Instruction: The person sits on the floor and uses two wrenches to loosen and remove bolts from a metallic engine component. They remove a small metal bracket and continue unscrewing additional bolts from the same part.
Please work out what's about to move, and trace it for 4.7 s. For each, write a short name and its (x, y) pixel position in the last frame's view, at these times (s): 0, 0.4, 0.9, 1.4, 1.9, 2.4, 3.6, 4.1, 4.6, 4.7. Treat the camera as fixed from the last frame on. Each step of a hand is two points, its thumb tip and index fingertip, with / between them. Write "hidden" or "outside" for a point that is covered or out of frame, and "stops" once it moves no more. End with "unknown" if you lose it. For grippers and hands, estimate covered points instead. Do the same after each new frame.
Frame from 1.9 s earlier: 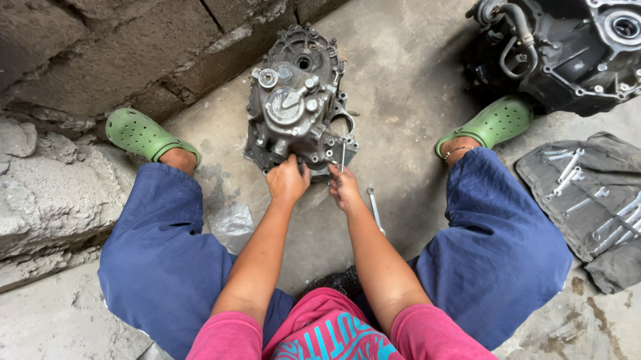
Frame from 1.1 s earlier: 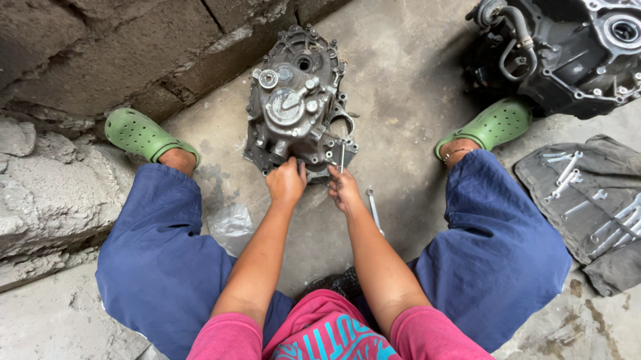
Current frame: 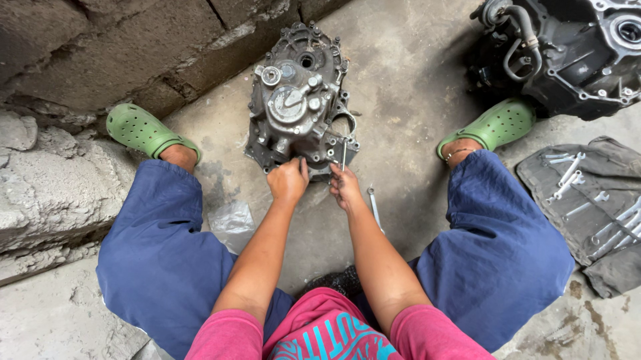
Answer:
grey metal gearbox casing: (301, 100) (301, 100) (301, 100) (301, 100) (301, 100) (301, 100) (301, 100) (301, 100) (309, 120) (309, 119)
small dark metal bracket: hidden hidden hidden hidden hidden (299, 167) (260, 175) (208, 160) (201, 169) (200, 170)
silver combination wrench: (345, 159) (345, 160) (344, 159) (344, 160) (343, 160) (343, 163) (317, 137) (372, 104) (359, 74) (359, 74)
left hand: (306, 155)/(298, 163) (307, 156)/(297, 162) (307, 157)/(299, 156) (305, 154)/(298, 159) (309, 155)/(297, 162) (311, 162)/(299, 162) (240, 165)/(244, 156) (189, 154)/(191, 148) (187, 159)/(189, 152) (186, 161)/(187, 153)
right hand: (328, 158)/(331, 161) (328, 159)/(332, 162) (328, 158)/(331, 161) (328, 159)/(332, 162) (329, 160)/(332, 164) (330, 163)/(335, 167) (305, 148)/(314, 156) (365, 114)/(362, 128) (348, 84)/(346, 95) (349, 84)/(348, 96)

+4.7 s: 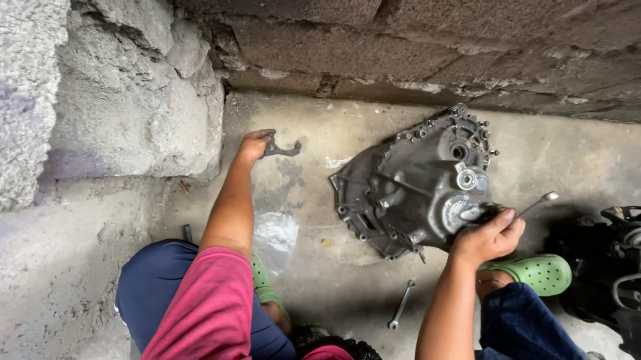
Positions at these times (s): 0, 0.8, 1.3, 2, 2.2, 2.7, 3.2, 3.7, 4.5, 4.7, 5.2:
grey metal gearbox casing: (421, 186) (420, 188) (419, 183) (431, 188) (432, 182) (431, 180) (433, 181) (430, 186) (404, 196) (406, 196) (409, 175)
small dark metal bracket: (279, 149) (291, 150) (298, 154) stops
silver combination wrench: (527, 210) (518, 193) (509, 188) (528, 231) (506, 230) (487, 234) (493, 238) (509, 234) (498, 224) (504, 225) (505, 218)
left hand: (276, 134)/(280, 125) (292, 144)/(274, 129) (331, 166)/(312, 149) (481, 220)/(510, 145) (448, 236)/(502, 165) (455, 226)/(489, 171) (458, 222)/(472, 148) (470, 238)/(450, 164) (434, 223)/(422, 180) (428, 199)/(423, 174) (430, 173)/(427, 150)
right hand: (510, 211)/(495, 214) (502, 195)/(494, 201) (499, 193)/(494, 195) (516, 228)/(505, 226) (502, 221)/(491, 225) (494, 227)/(472, 222) (500, 226)/(470, 225) (506, 212)/(488, 222) (485, 216)/(474, 211) (492, 224)/(478, 218) (507, 216)/(477, 222)

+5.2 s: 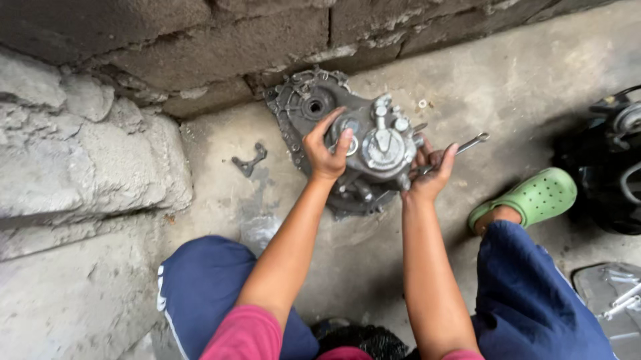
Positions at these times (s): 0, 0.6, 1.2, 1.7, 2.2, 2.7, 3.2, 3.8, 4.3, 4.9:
grey metal gearbox casing: (353, 142) (352, 145) (357, 144) (356, 143) (349, 141) (354, 141) (352, 140) (352, 140) (352, 140) (366, 149)
silver combination wrench: (459, 151) (406, 208) (372, 203) (375, 201) (372, 207) (375, 200) (372, 200) (373, 201) (376, 195) (375, 209)
left hand: (348, 131)/(340, 111) (342, 154)/(320, 129) (405, 140)/(365, 98) (403, 140)/(365, 102) (403, 144)/(359, 99) (406, 143)/(363, 98) (348, 186)/(326, 184) (371, 194)/(380, 198) (382, 188)/(387, 190) (410, 183)/(388, 161)
right hand: (458, 148)/(434, 165) (412, 202)/(397, 204) (369, 194)/(359, 203) (373, 192)/(364, 211) (371, 188)/(366, 210) (372, 188)/(366, 209) (372, 190)/(364, 213) (374, 192)/(359, 214) (377, 192)/(362, 209) (378, 187)/(365, 201)

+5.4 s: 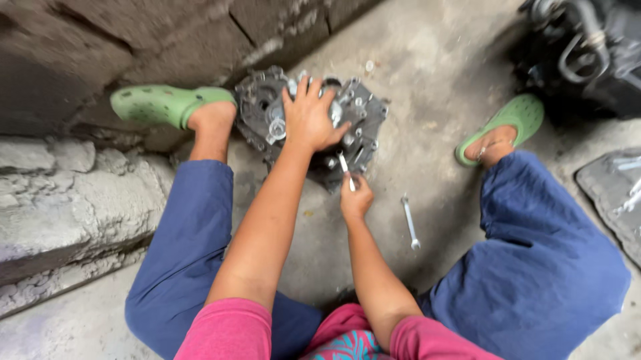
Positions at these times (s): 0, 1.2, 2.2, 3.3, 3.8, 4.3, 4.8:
silver combination wrench: (410, 222) (415, 225) (351, 211) (362, 217) (378, 199) (345, 230) (343, 230)
left hand: (348, 127)/(333, 93) (361, 170)/(361, 180) (361, 170)/(365, 178) (355, 163)/(365, 176) stops
right hand: (345, 165)/(352, 170) (388, 191)/(394, 191) (356, 211)/(364, 224) (359, 205)/(358, 210) (374, 188)/(371, 195) (361, 195)/(347, 202) (362, 191)/(346, 203)

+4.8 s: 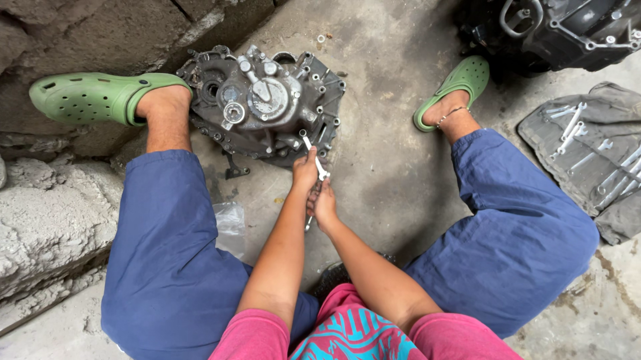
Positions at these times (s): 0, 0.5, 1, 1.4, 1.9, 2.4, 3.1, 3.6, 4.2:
silver combination wrench: (314, 208) (315, 207) (317, 208) (321, 210) (322, 204) (312, 207) (313, 206) (317, 207) (324, 194)
left hand: (316, 137)/(329, 156) (316, 140)/(328, 159) (316, 139)/(328, 161) (313, 135)/(328, 156) (308, 135)/(324, 159) (308, 135)/(333, 160) (308, 136)/(329, 162) (308, 135)/(325, 157) (302, 131)/(319, 148)
right hand: (327, 168)/(312, 182) (307, 178)/(311, 171) (312, 182)/(310, 181) (319, 179)/(318, 185) (335, 169)/(319, 182) (321, 176)/(304, 188) (325, 176)/(312, 189) (330, 171)/(317, 185) (331, 170)/(318, 170)

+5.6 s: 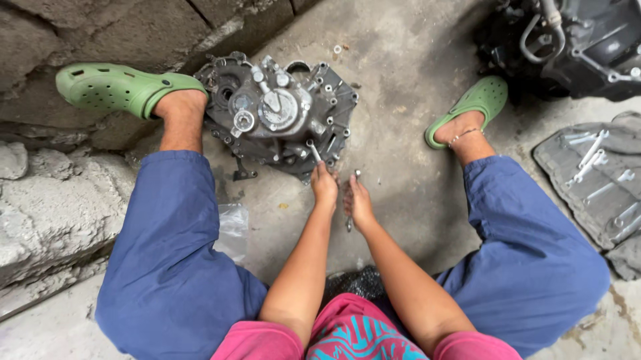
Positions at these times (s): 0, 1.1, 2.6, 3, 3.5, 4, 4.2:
silver combination wrench: (319, 161) (323, 167) (320, 165) (336, 150) (321, 164) (338, 150) (327, 156)
silver combination wrench: (353, 201) (383, 196) stops
left hand: (318, 151)/(330, 159) (324, 158)/(333, 168) (280, 63)/(258, 63) (255, 80)/(243, 66) (255, 80)/(243, 68) (259, 72)/(243, 62) (257, 72)/(243, 62)
right hand: (348, 166)/(342, 181) (320, 148)/(313, 156) (307, 142)/(307, 155) (319, 144)/(330, 143) (310, 149)/(308, 156) (330, 147)/(339, 145) (322, 155)/(325, 158)

